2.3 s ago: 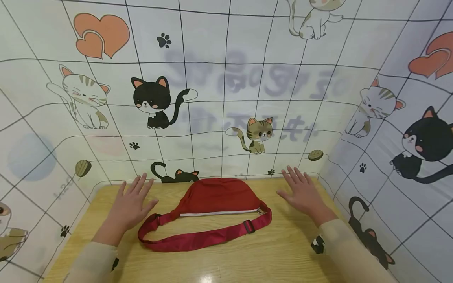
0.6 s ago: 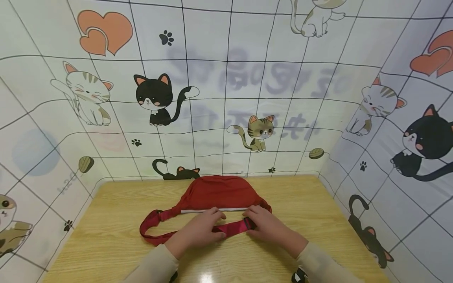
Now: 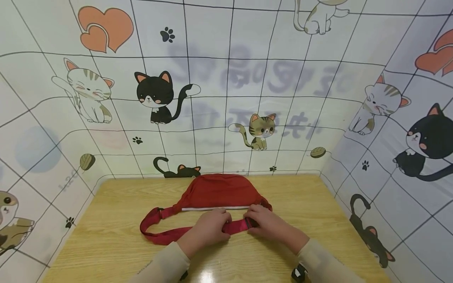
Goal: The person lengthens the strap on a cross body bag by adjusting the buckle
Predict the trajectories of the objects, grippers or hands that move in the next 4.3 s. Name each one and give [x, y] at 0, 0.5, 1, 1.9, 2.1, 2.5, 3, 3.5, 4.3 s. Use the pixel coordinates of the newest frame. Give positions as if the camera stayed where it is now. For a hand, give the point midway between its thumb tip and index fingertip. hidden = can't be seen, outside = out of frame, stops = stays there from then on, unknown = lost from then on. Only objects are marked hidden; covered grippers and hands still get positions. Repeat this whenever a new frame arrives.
left hand: [232, 231] [232, 228] [235, 218] [240, 214] [240, 214] [239, 215] [240, 214] [231, 219] [235, 217]
right hand: [248, 225] [249, 222] [247, 218] [245, 216] [245, 215] [245, 216] [243, 217] stops

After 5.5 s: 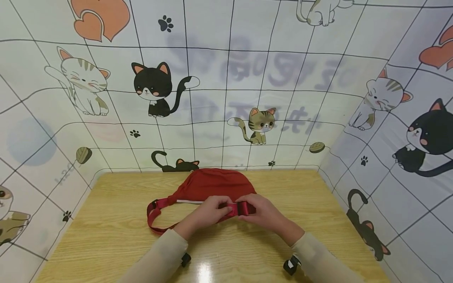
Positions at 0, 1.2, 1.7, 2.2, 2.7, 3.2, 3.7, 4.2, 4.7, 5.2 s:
left hand: [235, 210] [242, 209] [242, 211] [245, 209] [240, 209] [240, 210] stops
right hand: [240, 211] [243, 209] [243, 212] [244, 208] [245, 206] [244, 205] [243, 208] [250, 205] [246, 204] [236, 207]

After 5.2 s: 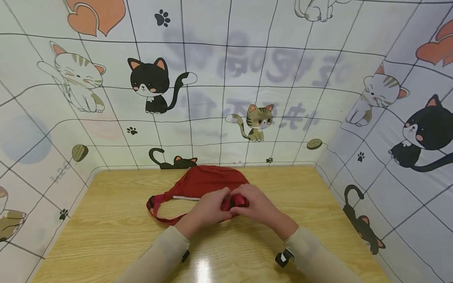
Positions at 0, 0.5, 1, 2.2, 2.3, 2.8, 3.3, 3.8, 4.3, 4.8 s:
left hand: [235, 208] [233, 207] [229, 206] [227, 204] [227, 204] [227, 205] [225, 204] stops
right hand: [234, 204] [245, 202] [251, 198] [249, 208] [250, 208] [252, 205] [255, 203] [251, 204] [241, 206] [245, 205]

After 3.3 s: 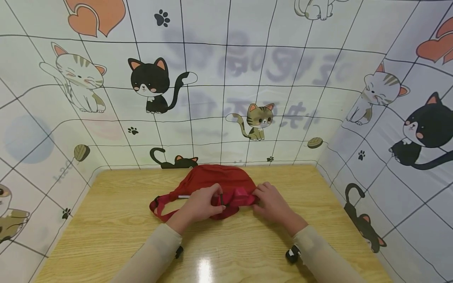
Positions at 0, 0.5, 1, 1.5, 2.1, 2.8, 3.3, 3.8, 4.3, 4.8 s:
left hand: [226, 203] [224, 202] [223, 202] [224, 203] [223, 202] [224, 201] [225, 202] [222, 201] [217, 201] [215, 200]
right hand: [256, 202] [252, 203] [242, 204] [245, 204] [253, 202] [239, 204] [240, 204] [247, 202] [252, 201] [256, 199]

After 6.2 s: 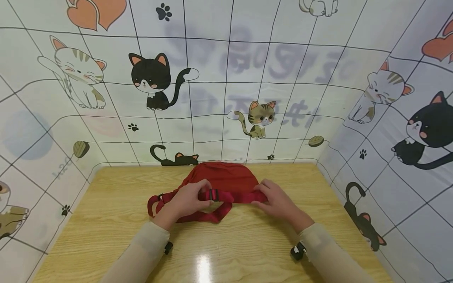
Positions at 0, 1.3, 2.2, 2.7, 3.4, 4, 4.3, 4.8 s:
right hand: [255, 198] [222, 200] [226, 198] [225, 199] stops

